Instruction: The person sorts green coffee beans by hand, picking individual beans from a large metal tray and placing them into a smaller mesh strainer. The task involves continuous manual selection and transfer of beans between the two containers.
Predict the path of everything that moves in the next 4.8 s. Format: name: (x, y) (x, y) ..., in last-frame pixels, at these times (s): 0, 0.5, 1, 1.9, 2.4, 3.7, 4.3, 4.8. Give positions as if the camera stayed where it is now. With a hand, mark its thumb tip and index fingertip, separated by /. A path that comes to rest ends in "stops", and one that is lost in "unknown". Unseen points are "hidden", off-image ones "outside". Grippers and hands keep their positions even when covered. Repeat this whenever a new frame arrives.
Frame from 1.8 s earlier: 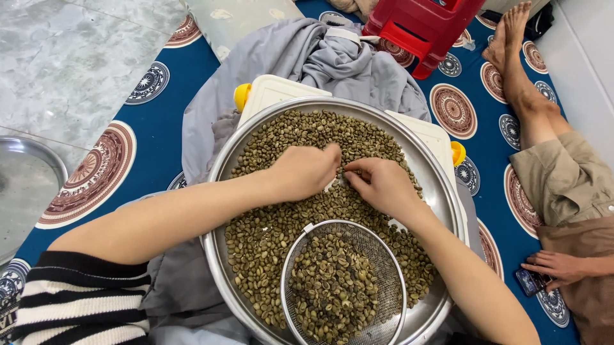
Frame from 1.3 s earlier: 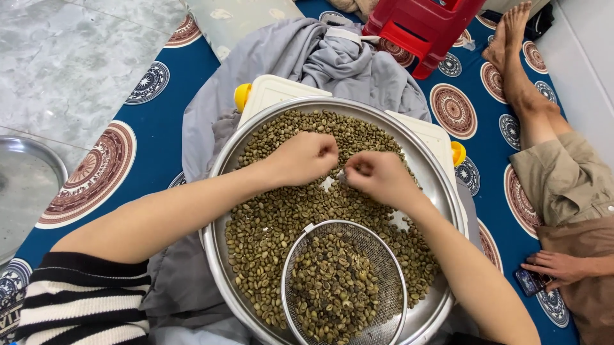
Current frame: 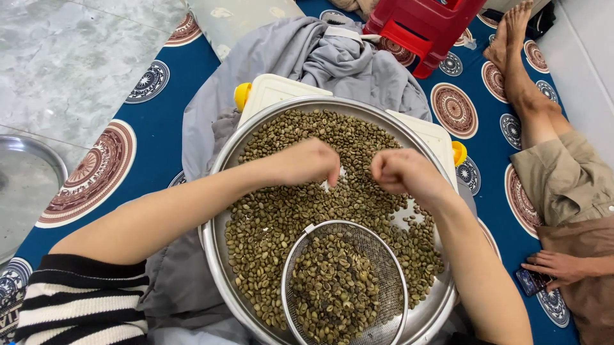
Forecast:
left hand: (332, 163)/(336, 181) (320, 160)/(325, 143) (317, 180)/(317, 188) (334, 171)/(334, 172) (336, 157)/(338, 156) (343, 158)/(340, 160) (321, 179)/(321, 181) (333, 176)/(327, 176)
right hand: (385, 171)/(377, 179) (362, 168)/(358, 152) (360, 173)/(356, 168) (370, 169)/(357, 172) (351, 179)/(356, 179) (351, 175)/(348, 175) (366, 160)/(358, 158) (348, 193)/(337, 187)

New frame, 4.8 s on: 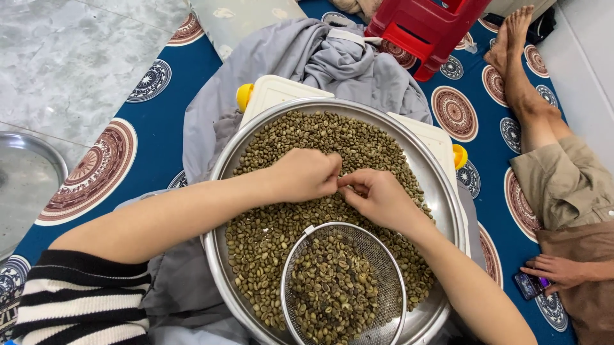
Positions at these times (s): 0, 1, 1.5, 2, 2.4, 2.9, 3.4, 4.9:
left hand: (333, 177)/(328, 177) (323, 172)/(329, 173) (319, 172)/(324, 170) (314, 167)/(316, 166) (323, 172)/(321, 171) (318, 191)/(317, 190) (317, 172)/(316, 173) (322, 156)/(322, 169)
right hand: (348, 194)/(338, 188) (353, 185)/(349, 185) (355, 179)/(354, 179) (375, 149)/(369, 153) (343, 184)/(340, 178) (343, 185)/(339, 180) (342, 169)/(336, 167) (342, 175)/(335, 170)

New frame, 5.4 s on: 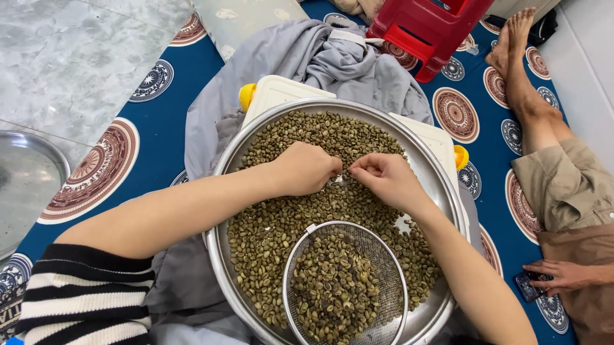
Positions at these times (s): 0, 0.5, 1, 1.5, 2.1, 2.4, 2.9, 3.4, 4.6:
left hand: (328, 169)/(332, 172) (333, 172)/(335, 172) (328, 169)/(332, 168) (341, 154)/(338, 159) (326, 153)/(327, 167) (314, 181)/(315, 182) (318, 172)/(316, 170) (313, 169)/(313, 169) (292, 151)/(298, 167)
right hand: (356, 175)/(354, 173) (356, 178)/(350, 175) (351, 184)/(346, 178) (358, 176)/(348, 176) (348, 178)/(345, 173) (363, 156)/(353, 157) (356, 166)/(345, 161) (334, 177)/(329, 175) (330, 184)/(322, 183)

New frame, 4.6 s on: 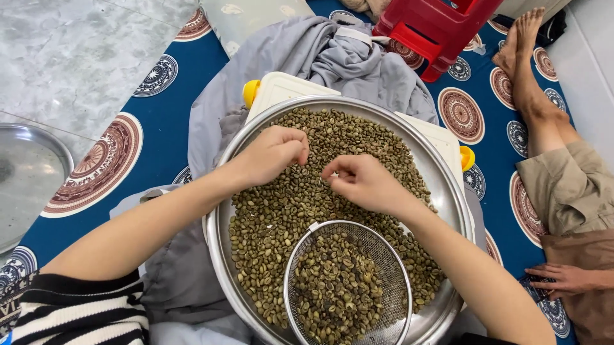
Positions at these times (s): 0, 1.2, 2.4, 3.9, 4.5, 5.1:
left hand: (297, 150)/(303, 166) (310, 163)/(308, 167) (307, 157)/(304, 164) (291, 155)/(290, 156) (278, 180)/(284, 177) (277, 187)/(277, 186)
right hand: (334, 184)/(326, 183) (333, 174)/(336, 172) (361, 149)/(354, 152) (356, 159)/(351, 152) (340, 173)/(333, 169) (298, 188)/(294, 183)

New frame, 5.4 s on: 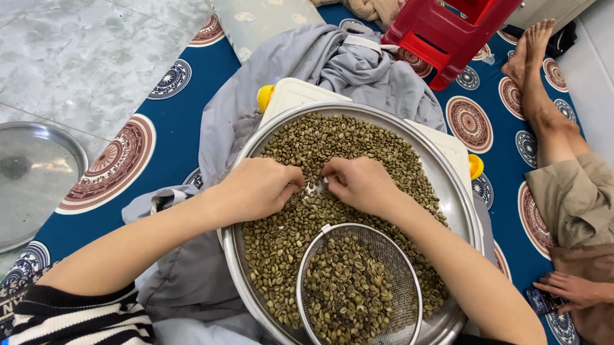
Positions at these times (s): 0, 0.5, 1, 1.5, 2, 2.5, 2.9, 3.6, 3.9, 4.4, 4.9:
left hand: (292, 184)/(295, 185) (302, 183)/(302, 180) (300, 168)/(304, 185) (299, 176)/(304, 181) (307, 184)/(307, 181) (321, 171)/(312, 175) (326, 160)/(320, 172) (309, 179)/(309, 172) (314, 172)/(318, 163) (314, 141)/(312, 150) (293, 166)/(300, 183)
right hand: (334, 181)/(329, 176) (331, 191)/(327, 186) (329, 189)/(328, 185) (326, 187)/(324, 183) (336, 189)/(326, 188) (331, 184)/(324, 179) (321, 183)/(317, 173) (330, 187)/(327, 186) (352, 158)/(346, 157) (328, 183)/(318, 178) (313, 174)/(313, 167)

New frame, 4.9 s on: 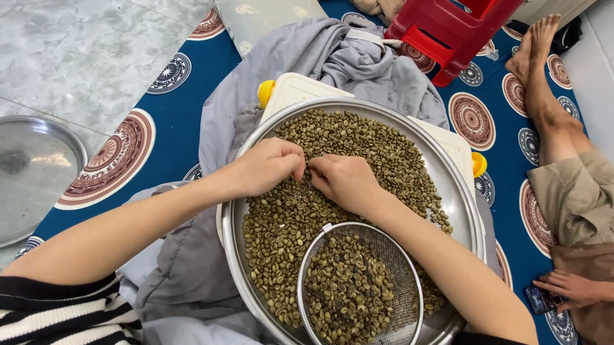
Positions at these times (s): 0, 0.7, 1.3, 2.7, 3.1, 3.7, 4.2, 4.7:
left hand: (293, 164)/(301, 181) (299, 183)/(302, 183) (302, 184)/(298, 184) (292, 183)/(289, 185) (309, 163)/(309, 169) (299, 183)/(303, 184) (305, 188)/(308, 187) (302, 181)/(302, 177)
right hand: (314, 172)/(313, 165) (329, 182)/(317, 182) (322, 182)/(317, 181) (317, 185)/(307, 179) (338, 155)/(325, 157) (321, 190)/(317, 186) (344, 170)/(333, 177) (324, 188)/(317, 181)

